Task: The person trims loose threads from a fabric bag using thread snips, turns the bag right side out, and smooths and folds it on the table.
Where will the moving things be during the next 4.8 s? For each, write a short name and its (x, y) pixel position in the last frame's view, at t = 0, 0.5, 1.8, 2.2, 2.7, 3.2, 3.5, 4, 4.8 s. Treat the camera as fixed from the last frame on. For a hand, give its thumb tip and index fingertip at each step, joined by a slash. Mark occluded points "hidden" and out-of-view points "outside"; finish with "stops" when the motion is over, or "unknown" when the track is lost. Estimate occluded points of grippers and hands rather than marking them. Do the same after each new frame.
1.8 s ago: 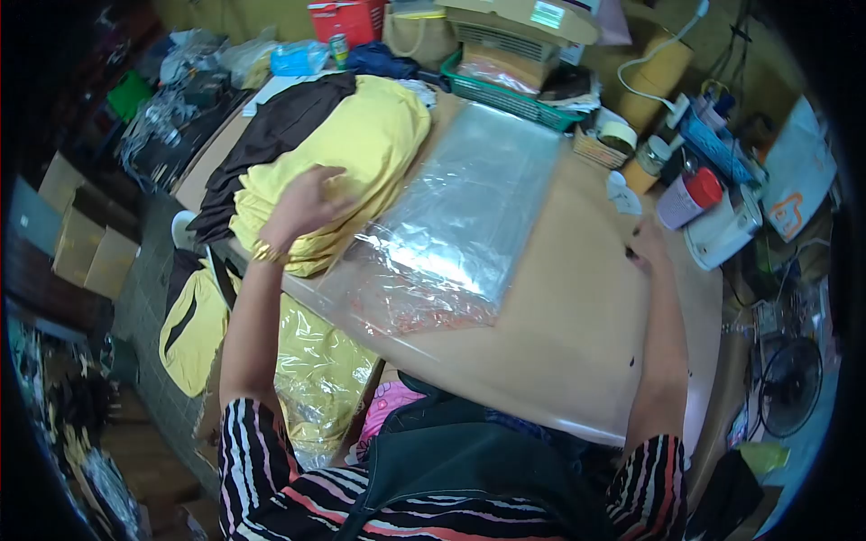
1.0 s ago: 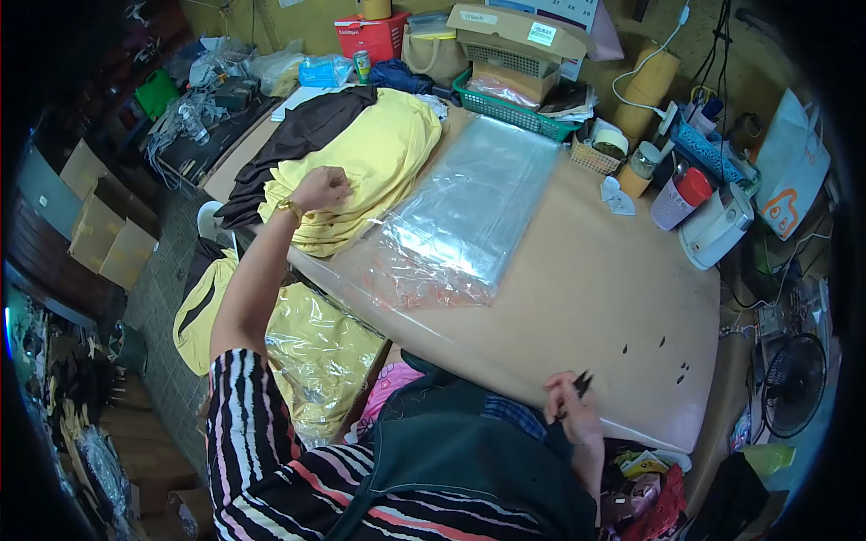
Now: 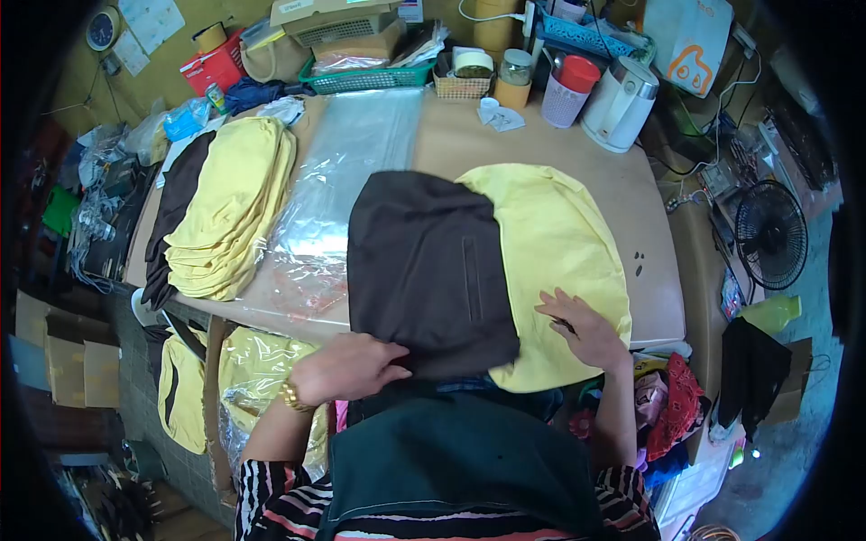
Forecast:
black thread snips: (563, 325) (518, 227) (527, 213) (532, 203) (534, 203) (527, 211) (537, 210) (538, 208) (525, 209)
yellow and brown fabric bag: (487, 275) (490, 294) (494, 282) (493, 290) (492, 286) (494, 281) (489, 277) (482, 279) (492, 273)
left hand: (402, 367)/(405, 337) (445, 253)/(434, 232) (304, 238)/(306, 272) (458, 303)/(457, 291) (368, 270)/(373, 286) (388, 181)/(372, 196) (349, 167)/(367, 172) (410, 366)/(431, 333) (378, 172)/(369, 165)
right hand: (558, 326)/(543, 303) (515, 229)/(519, 221) (521, 216)/(527, 212) (524, 203)/(531, 201) (526, 202)/(534, 201) (519, 214)/(524, 209) (524, 205)/(527, 205) (522, 206)/(526, 210) (516, 211)/(522, 208)

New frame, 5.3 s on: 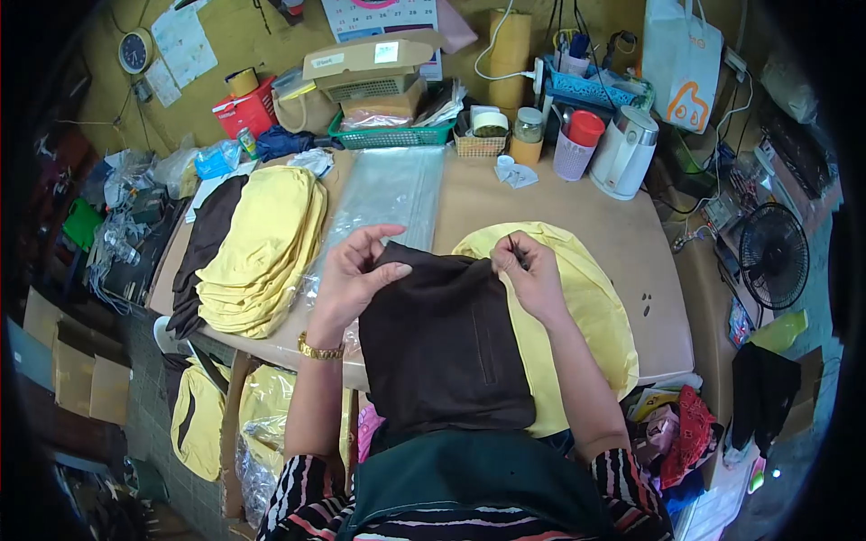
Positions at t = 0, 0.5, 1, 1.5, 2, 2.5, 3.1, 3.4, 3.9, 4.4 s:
black thread snips: (520, 256) (487, 280) (485, 281) (464, 269) (478, 276) (527, 251) (586, 252) (515, 270) (491, 270) (537, 255)
yellow and brown fabric bag: (501, 334) (495, 341) (498, 342) (501, 346) (504, 348) (505, 343) (558, 333) (559, 337) (557, 339) (558, 331)
left hand: (405, 271)/(400, 233) (431, 294)/(411, 243) (416, 254)/(424, 268) (431, 253)/(439, 267) (436, 252)/(443, 268) (435, 263)/(438, 261) (472, 255)/(480, 264) (467, 252)/(476, 268) (471, 255)/(477, 268) (358, 228)/(382, 238)
right hand: (486, 260)/(486, 261) (451, 289)/(465, 288) (457, 289)/(471, 279) (479, 286)/(481, 271) (487, 286)/(507, 288) (510, 257)/(532, 239) (578, 252)/(588, 241) (518, 281)/(530, 262) (510, 284)/(516, 274) (510, 258)/(522, 262)

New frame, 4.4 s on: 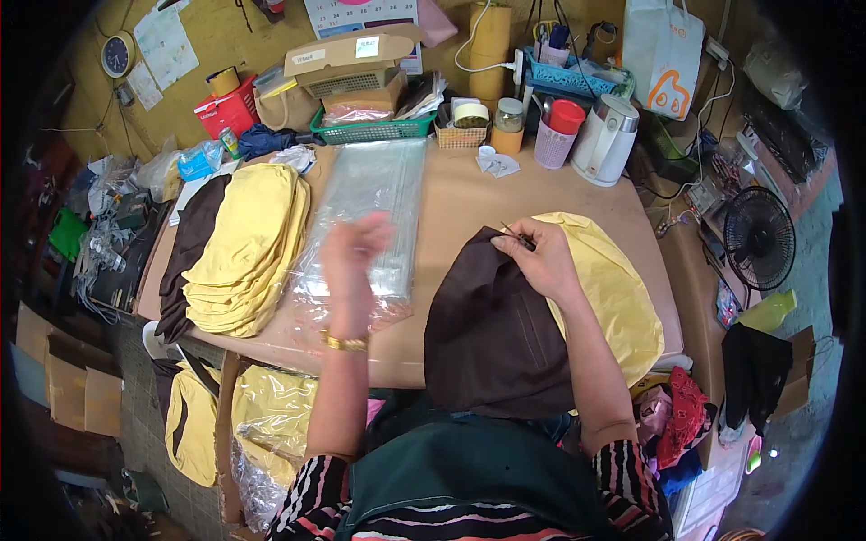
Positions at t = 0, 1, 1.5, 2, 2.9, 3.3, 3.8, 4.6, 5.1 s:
black thread snips: (521, 239) (505, 240) (480, 244) (520, 226) (527, 255) (529, 257) (474, 252) (466, 273) (453, 277)
yellow and brown fabric bag: (545, 314) (543, 314) (544, 319) (546, 313) (543, 304) (549, 303) (549, 300) (540, 297) (538, 299)
left hand: (343, 219)/(367, 228) (442, 235)/(444, 245) (448, 238)/(452, 252) (462, 269)/(458, 264) (408, 257)/(397, 241) (431, 302)/(424, 314) (452, 268)/(437, 263) (413, 270)/(418, 285) (414, 270)/(419, 286)
right hand: (495, 243)/(507, 247) (488, 249)/(502, 237) (487, 258)/(498, 258) (495, 215)/(499, 225) (531, 260)/(520, 238) (532, 260)/(521, 239) (465, 251)/(469, 242) (464, 279)/(470, 260) (451, 283)/(455, 268)

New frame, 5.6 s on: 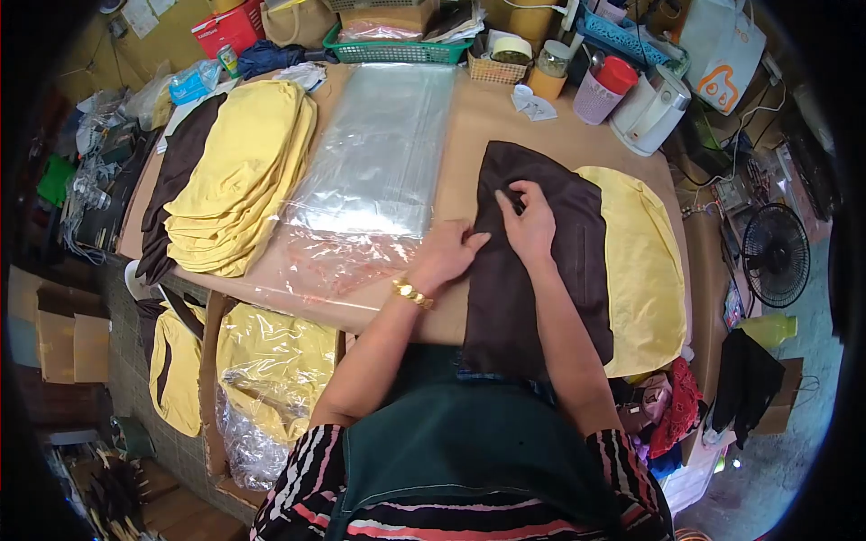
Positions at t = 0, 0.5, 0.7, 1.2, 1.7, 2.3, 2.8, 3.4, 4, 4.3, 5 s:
black thread snips: (516, 202) (527, 203) (518, 199) (492, 240) (528, 209) (533, 211) (532, 202) (531, 209) (538, 208) (538, 208) (544, 205)
left hand: (480, 226)/(467, 220) (459, 232)/(459, 247) (460, 233)/(462, 241) (455, 227)/(464, 240) (486, 243)/(475, 253) (471, 202)/(472, 206) (490, 200)/(487, 207) (495, 204)/(485, 209) (448, 198)/(453, 212) (489, 217)/(485, 222) (470, 217)/(478, 227)
right hand: (498, 198)/(516, 189) (514, 200)/(526, 195) (506, 200)/(521, 187) (499, 249)/(508, 237) (513, 208)/(531, 200) (519, 205)/(529, 204) (519, 199)/(538, 193) (520, 210)/(530, 204) (525, 199)/(536, 202) (526, 204)/(536, 201) (534, 203)/(548, 194)

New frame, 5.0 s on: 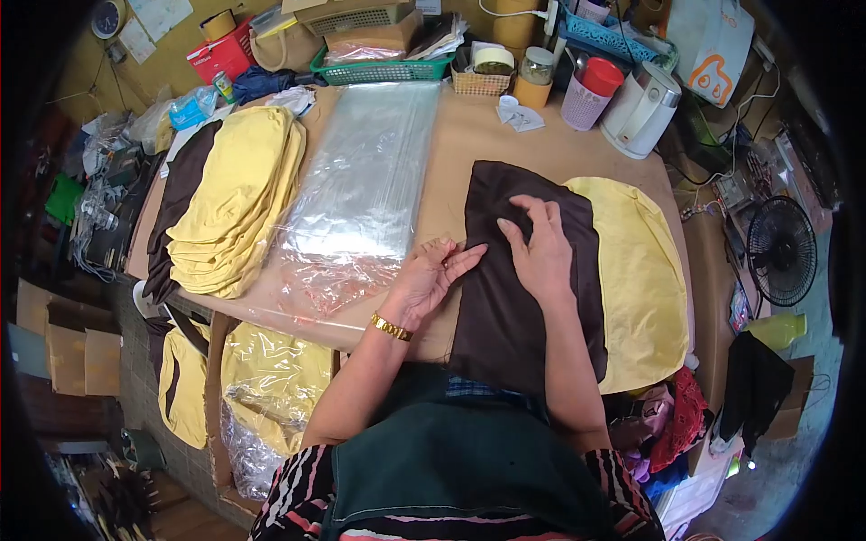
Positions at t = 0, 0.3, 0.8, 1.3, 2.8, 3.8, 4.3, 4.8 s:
black thread snips: (521, 220) (485, 253) (508, 226) (533, 219) (547, 216) (577, 209) (559, 195) (556, 195)
yellow and brown fabric bag: (575, 277) (575, 280) (573, 283) (575, 282) (580, 282) (593, 283) (583, 271) (581, 268)
left hand: (447, 236)/(455, 246) (445, 240)/(456, 248) (459, 245)/(458, 264) (398, 232)/(408, 254) (434, 190)/(449, 202) (428, 378)/(458, 356) (496, 231)/(492, 225) (458, 223)/(454, 223)
right hand: (511, 218)/(525, 209) (490, 260)/(495, 249) (503, 230)/(513, 216) (523, 216)/(531, 211) (538, 202)/(542, 207) (571, 196)/(569, 205) (551, 180)/(553, 188) (547, 181)/(549, 190)

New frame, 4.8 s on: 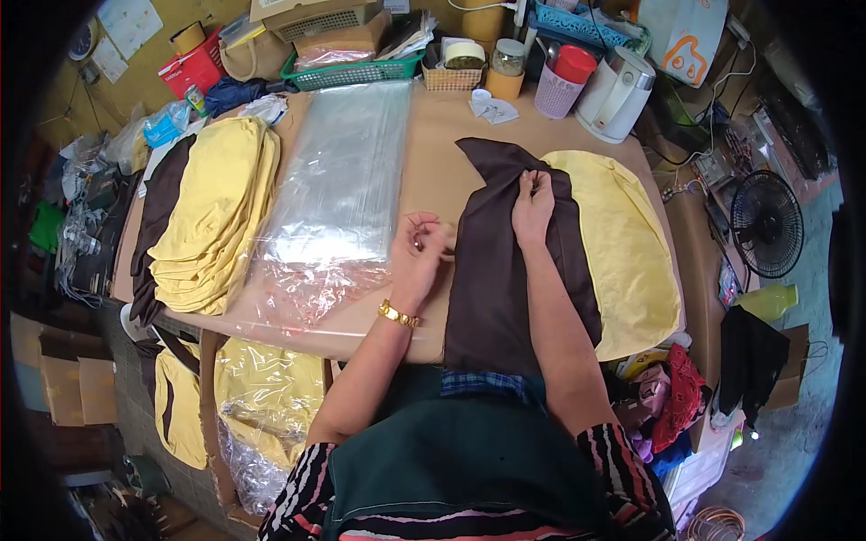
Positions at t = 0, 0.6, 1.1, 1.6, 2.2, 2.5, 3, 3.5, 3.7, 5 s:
black thread snips: (534, 185) (481, 204) (485, 197) (483, 200) (458, 221) (472, 211) (470, 212) (469, 212) (468, 212) (462, 229)
left hand: (437, 220)/(433, 220) (450, 232)/(440, 222) (413, 222)/(424, 242) (423, 235)/(428, 247) (440, 240)/(433, 229) (388, 218)/(400, 222) (447, 224)/(445, 228) (420, 220)/(426, 232) (419, 219)/(430, 223) (425, 226)/(437, 232)
right hand: (524, 171)/(527, 181) (479, 203)/(484, 195) (476, 200)/(488, 192) (472, 200)/(486, 194) (461, 221)/(458, 210) (469, 212)/(469, 205) (468, 210)/(470, 204) (466, 211)/(467, 202) (466, 210)/(468, 203) (461, 236)/(470, 221)

